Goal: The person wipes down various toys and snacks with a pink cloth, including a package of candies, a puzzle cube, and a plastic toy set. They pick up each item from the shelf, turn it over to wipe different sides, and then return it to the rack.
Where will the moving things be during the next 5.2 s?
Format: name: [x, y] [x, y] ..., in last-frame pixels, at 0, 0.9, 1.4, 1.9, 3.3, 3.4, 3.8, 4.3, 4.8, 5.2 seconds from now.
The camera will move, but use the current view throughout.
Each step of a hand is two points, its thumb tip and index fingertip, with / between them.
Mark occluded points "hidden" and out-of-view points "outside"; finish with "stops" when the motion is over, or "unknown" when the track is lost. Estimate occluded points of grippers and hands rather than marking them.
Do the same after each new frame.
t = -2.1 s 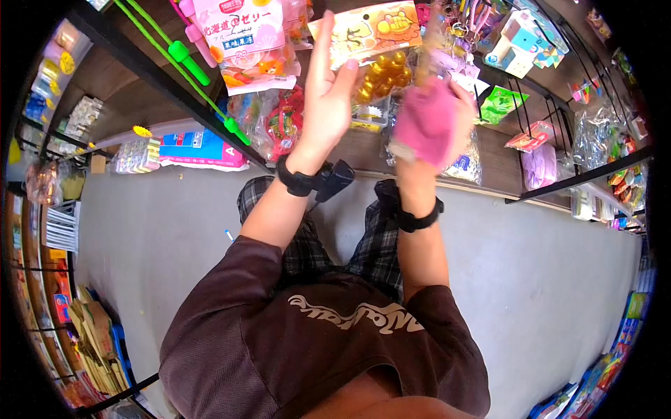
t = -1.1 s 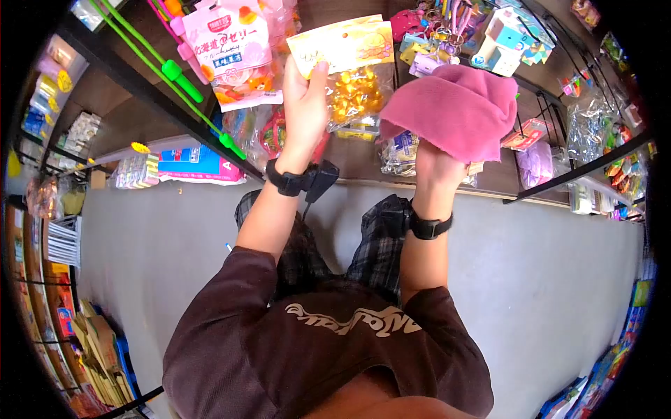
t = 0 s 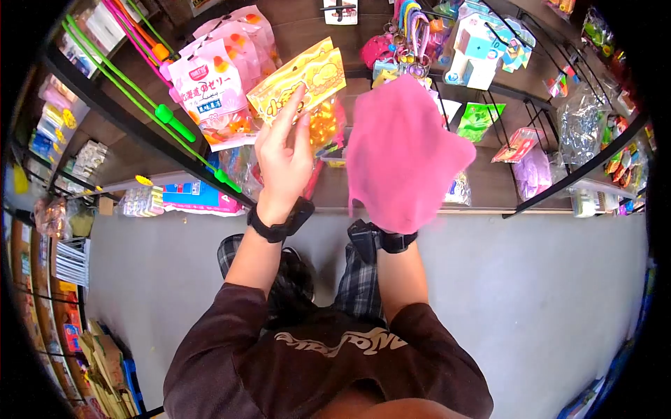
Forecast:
pink cloth: [404, 152] [391, 155] [381, 115] [387, 88] [436, 151] [447, 157] [452, 166] [436, 140] [438, 151] [445, 161]
gold candy packets with yellow header: [306, 100] [340, 124] [330, 74] [338, 55] [340, 23] [340, 19] [349, 29] [345, 18] stops
pink mini handbag keychain: [424, 87] [424, 87] [424, 87] [424, 87] [424, 87] [424, 87] [424, 87] [413, 123] [393, 111] [371, 108]
left hand: [304, 115]/[302, 85] [326, 128]/[331, 124] [312, 65]/[323, 54] [316, 46]/[325, 45] [322, 12]/[320, 18] [322, 10]/[320, 15] [326, 18]/[324, 17] [416, 106]/[405, 87] [379, 100]/[392, 91] [363, 87]/[395, 90]
right hand: [400, 136]/[395, 110] [367, 151]/[379, 127] [355, 85]/[371, 54] [366, 70]/[376, 49] [457, 108]/[442, 102] [467, 117]/[455, 109] [467, 129]/[462, 117] [439, 103]/[435, 90] [443, 112]/[437, 106] [455, 126]/[442, 132]

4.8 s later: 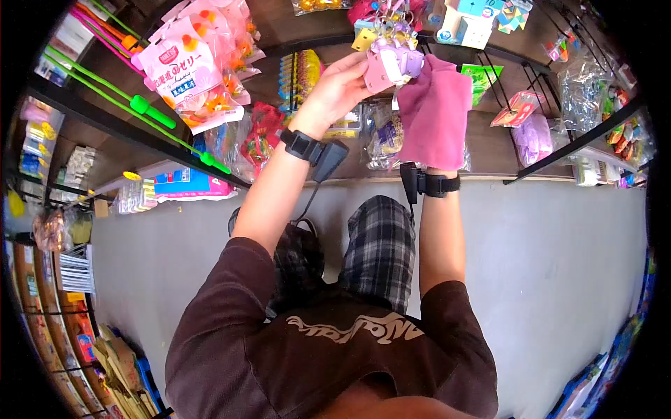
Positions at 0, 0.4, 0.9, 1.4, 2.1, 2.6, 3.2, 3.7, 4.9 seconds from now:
pink cloth: [435, 112] [445, 122] [437, 112] [428, 102] [486, 137] [507, 170] [544, 161] [497, 125] [362, 160]
pink mini handbag keychain: [382, 69] [356, 68] [362, 62] [372, 60] [404, 73] stops
puzzle cube blister pack: [472, 18] [472, 18] [472, 18] [472, 18] [472, 18] [479, 13] [505, 44] [487, 57] [345, 108]
left hand: [365, 59]/[380, 50] [346, 47]/[382, 47] [379, 66]/[361, 40] [385, 63]/[367, 35] [465, 44]/[448, 10] [461, 18]/[457, 20] [477, 44]/[477, 46] [454, 89]/[462, 75] [336, 137]/[355, 99]
right hand: [439, 68]/[431, 63] [453, 83]/[439, 90] [446, 70]/[435, 73] [422, 61]/[413, 67] [501, 105]/[495, 113] [523, 135]/[518, 144] [548, 115]/[539, 119] [472, 104]/[516, 91] [356, 160]/[362, 131]

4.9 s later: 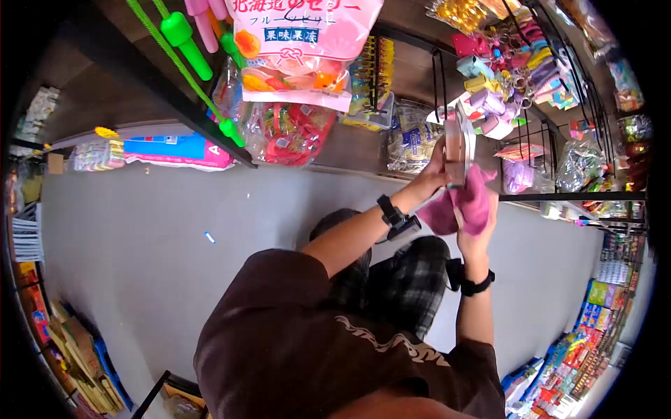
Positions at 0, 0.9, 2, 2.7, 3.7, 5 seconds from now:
pink cloth: [464, 204] [498, 207] [541, 174] [543, 183] [529, 196] [550, 183]
puzzle cube blister pack: [457, 147] [501, 174] [544, 155] [540, 167] [536, 162] [535, 158]
left hand: [450, 176]/[450, 130] [498, 192]/[490, 173] [540, 172]/[527, 152] [533, 179]/[528, 158] [529, 163]/[531, 137] [532, 151]/[529, 131]
right hand: [456, 200]/[472, 180] [484, 208]/[504, 190] [535, 168]/[543, 160] [542, 177]/[555, 165] [520, 194]/[540, 186] [569, 185]/[563, 170]

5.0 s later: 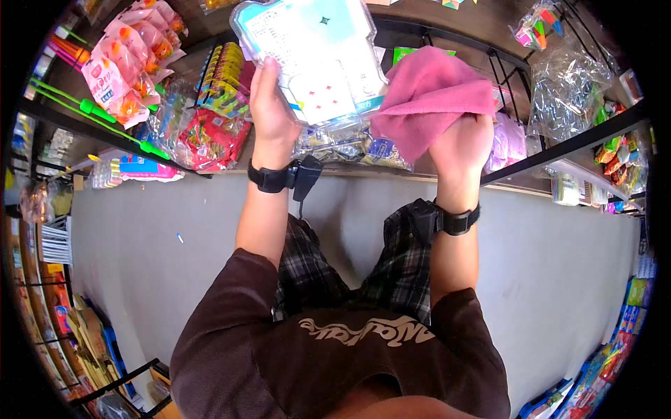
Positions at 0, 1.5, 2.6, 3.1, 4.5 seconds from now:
pink cloth: [432, 96] [435, 109] [430, 109] [447, 110] [409, 111]
puzzle cube blister pack: [312, 61] [294, 57] [360, 83] [378, 84] [348, 66]
left hand: [266, 56]/[286, 36] [236, 67]/[248, 44] [305, 76]/[319, 56] [331, 70]/[334, 62] [296, 63]/[327, 43]
right hand: [487, 86]/[452, 62] [452, 90]/[439, 59] [419, 88]/[420, 68] [430, 89]/[438, 72] [373, 98]/[382, 67]

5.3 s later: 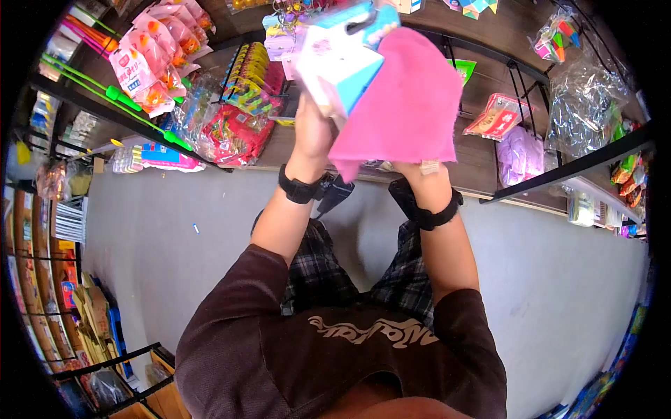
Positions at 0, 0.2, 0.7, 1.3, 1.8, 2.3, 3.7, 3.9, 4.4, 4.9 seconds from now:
pink cloth: [404, 105] [402, 117] [435, 118] [471, 128] [423, 131] [489, 129] [553, 84] stops
puzzle cube blister pack: [344, 65] [333, 70] [324, 76] [310, 70] [353, 81] [425, 83] [525, 36] [524, 36] [525, 36] [514, 32]
left hand: [311, 74]/[337, 58] [294, 69]/[324, 50] [277, 68]/[318, 44] [261, 67]/[293, 41] [301, 64]/[334, 53] [418, 90]/[399, 37] [523, 35]/outside [525, 40]/outside [529, 45]/[510, 1] [519, 33]/outside
right hand: [372, 113]/[382, 83] [368, 129]/[376, 98] [409, 115]/[425, 88] [439, 132]/[453, 108] [397, 120]/[408, 97] [457, 99]/[468, 83] [556, 57]/[562, 53] [555, 59]/[557, 59] [554, 58]/[558, 56] [557, 52]/[560, 51]

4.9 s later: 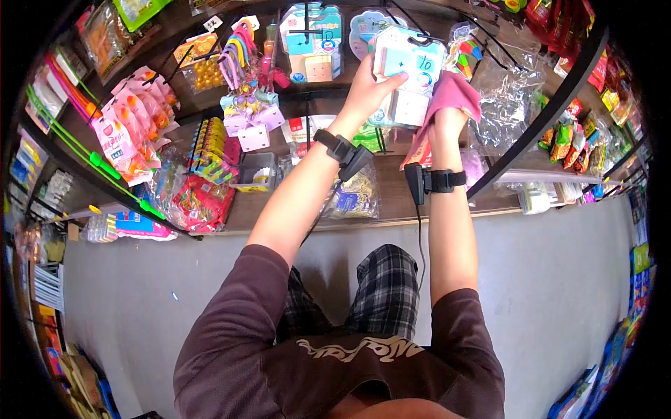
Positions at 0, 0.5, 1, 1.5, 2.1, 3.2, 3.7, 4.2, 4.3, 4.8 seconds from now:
pink cloth: [451, 102] [436, 129] [415, 161] [408, 166] [406, 165] [330, 145] [327, 152] [323, 159] [323, 158] [336, 155]
puzzle cube blister pack: [407, 75] [401, 58] [393, 60] stops
second puzzle cube blister pack: [312, 43] [312, 43] [316, 46] [317, 51] [316, 57] [312, 111] [311, 113] [308, 117] [313, 116] [282, 118]
left hand: [409, 76]/[394, 52] [393, 65]/[371, 46] [317, 56]/[290, 50] [313, 53]/[302, 45] [307, 60]/[299, 48] [340, 167]/[306, 108] [325, 143]/[296, 108] [325, 134]/[289, 113] [325, 137]/[292, 113] [291, 137]/[276, 113]
right hand: [448, 76]/[455, 72] [462, 115]/[448, 108] [441, 142]/[425, 133] [419, 148]/[411, 137] [414, 156]/[410, 147] [313, 141]/[329, 112] [315, 148]/[322, 125] [314, 148]/[326, 131] [315, 146]/[327, 129] [320, 146]/[333, 121]

